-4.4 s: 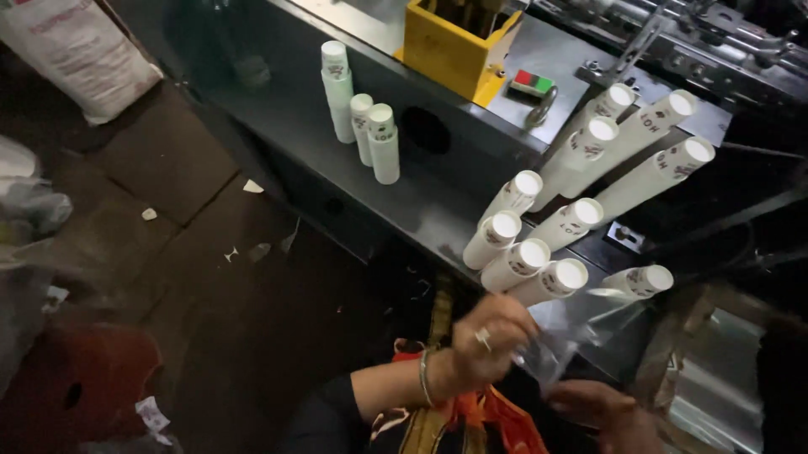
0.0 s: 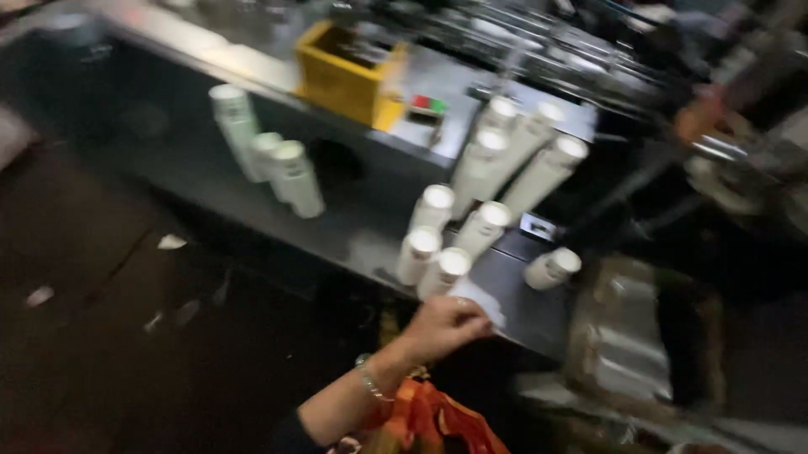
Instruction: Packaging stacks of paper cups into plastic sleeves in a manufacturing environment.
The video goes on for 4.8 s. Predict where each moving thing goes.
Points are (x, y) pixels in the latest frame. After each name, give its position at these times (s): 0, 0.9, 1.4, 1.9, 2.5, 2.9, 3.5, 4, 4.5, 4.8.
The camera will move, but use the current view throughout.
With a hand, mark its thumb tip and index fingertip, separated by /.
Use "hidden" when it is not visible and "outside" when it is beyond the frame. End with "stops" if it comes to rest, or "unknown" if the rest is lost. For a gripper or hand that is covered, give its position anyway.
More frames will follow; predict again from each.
white paper cup stack: (481, 230) (481, 230) (481, 230) (465, 221) (463, 279) (460, 278) (460, 278) (460, 278) (460, 278) (447, 352)
clear plastic sleeve: hidden (648, 290) (537, 357) (468, 357) (454, 361) (464, 353) (469, 374) (473, 348) (477, 327) (447, 350)
left hand: (487, 325)/(489, 324) (547, 399)/(562, 400) (520, 330)/(519, 319) (461, 342)/(457, 341) (442, 356)/(460, 342) (447, 334)/(463, 320) (450, 336)/(452, 350) (469, 375)/(463, 366) (440, 286)/(445, 281) (427, 315)/(430, 307)
right hand: (738, 432)/(722, 420) (652, 315)/(654, 305) (555, 360)/(554, 358) (464, 245)/(473, 223) (467, 309)/(472, 285) (482, 347)/(481, 341) (486, 350)/(480, 368) (458, 330)/(464, 331) (471, 266)/(474, 258) (464, 296)/(466, 290)

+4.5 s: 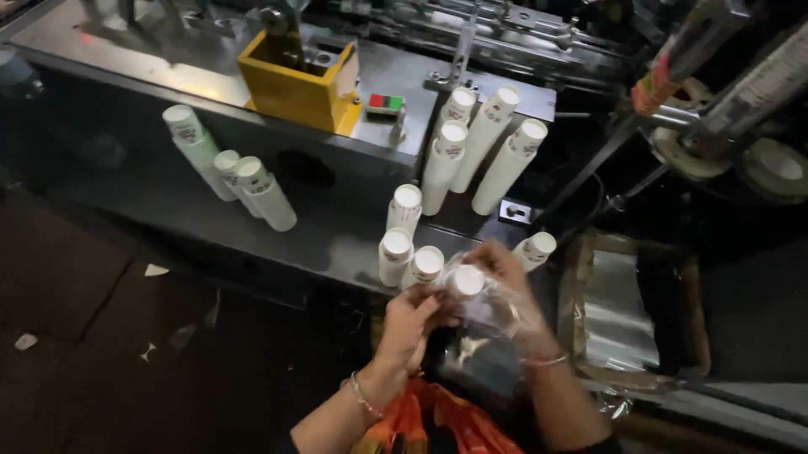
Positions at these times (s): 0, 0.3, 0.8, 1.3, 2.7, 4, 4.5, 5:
white paper cup stack: (461, 291) (454, 359) (493, 385) (471, 384) (535, 406) hidden hidden hidden
clear plastic sleeve: (480, 334) (454, 356) (493, 380) (475, 381) (534, 406) hidden hidden hidden
clear plastic sleeve: hidden hidden hidden hidden hidden (613, 301) (485, 352) (451, 353)
left hand: (438, 295)/(443, 288) (432, 321)/(434, 313) (500, 342)/(509, 326) (509, 373)/(493, 353) (522, 383)/(527, 367) (477, 340)/(478, 342) (466, 321)/(464, 325) (404, 304)/(414, 298)
right hand: (469, 271)/(471, 262) (466, 300)/(468, 294) (520, 340)/(518, 330) (675, 298)/(668, 298) (559, 434)/(558, 413) (602, 290)/(599, 288) (510, 350)/(511, 346) (526, 350)/(527, 350)

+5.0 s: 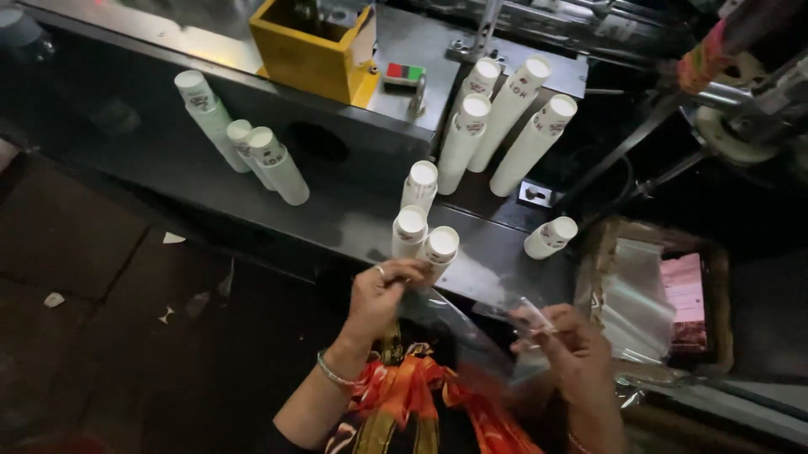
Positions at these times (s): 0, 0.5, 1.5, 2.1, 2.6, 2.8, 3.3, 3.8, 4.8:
white paper cup stack: (419, 188) (419, 188) (419, 188) (419, 188) (419, 188) (420, 181) (466, 257) (474, 253) (458, 251)
clear plastic sleeve: (457, 333) (485, 349) (498, 365) (454, 336) (446, 329) (436, 321) (416, 337) (423, 341) (457, 364)
left hand: (410, 281)/(421, 276) (480, 312)/(479, 318) (500, 339)/(481, 342) (464, 308)/(460, 308) (444, 310)/(445, 308) (435, 309)/(437, 310) (417, 274)/(418, 274) (433, 291)/(428, 290) (471, 341)/(461, 338)
right hand: (535, 332)/(536, 333) (575, 333)/(568, 326) (596, 294)/(596, 274) (483, 348)/(476, 342) (434, 188)/(436, 163) (422, 187)/(432, 161) (470, 279)/(476, 249) (479, 285)/(483, 261) (471, 304)/(475, 305)

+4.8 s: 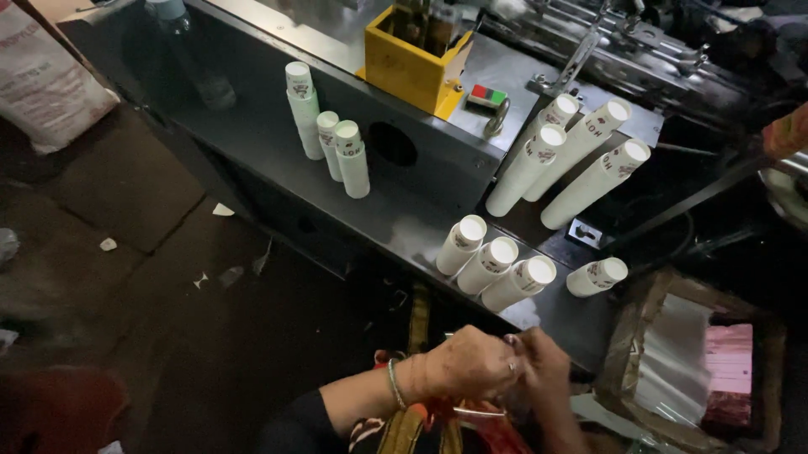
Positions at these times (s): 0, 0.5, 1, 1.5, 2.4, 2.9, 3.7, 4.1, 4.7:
white paper cup stack: (519, 284) (519, 284) (490, 377) (529, 403) hidden hidden hidden hidden hidden
clear plastic sleeve: (495, 397) (549, 319) (490, 374) (526, 397) hidden hidden hidden hidden hidden
long white paper cup stack: hidden hidden hidden hidden hidden hidden (537, 349) (587, 311) (544, 299)
left hand: (516, 377)/(506, 371) (512, 294)/(522, 290) (492, 319)/(494, 318) (540, 383)/(553, 360) (552, 332)/(543, 333) (549, 335)/(540, 334) (497, 288)/(529, 275) (492, 336)/(480, 302) (493, 323)/(486, 312)
right hand: (516, 340)/(519, 342) (573, 263)/(571, 262) (527, 314)/(525, 309) (565, 357)/(569, 350) unknown

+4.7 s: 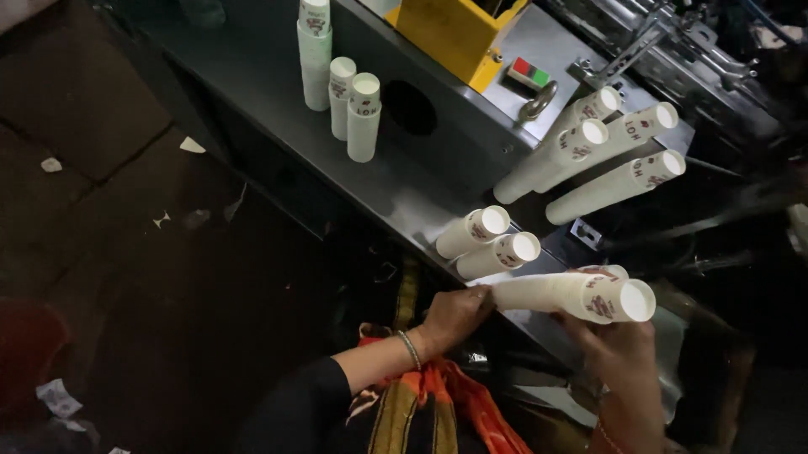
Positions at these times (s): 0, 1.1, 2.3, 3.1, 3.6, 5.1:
long white paper cup stack: (568, 295) (558, 277) (534, 274) (563, 236) stops
short white paper cup stack: (603, 272) (603, 272) (603, 272) (533, 282) (540, 283) (548, 257)
tall white paper cup stack: (615, 188) (615, 188) (615, 188) (615, 188) (615, 188) (636, 184)
left hand: (495, 306)/(488, 294) (512, 300)/(529, 290) (492, 300)/(496, 293) (473, 296)/(477, 290) (500, 303)/(518, 291) (503, 287)/(503, 285)
right hand: (559, 314)/(578, 277) (549, 292)/(582, 273) (630, 285)/(675, 275) (514, 297)/(537, 281) (548, 306)/(574, 272) (658, 173)/(689, 162)

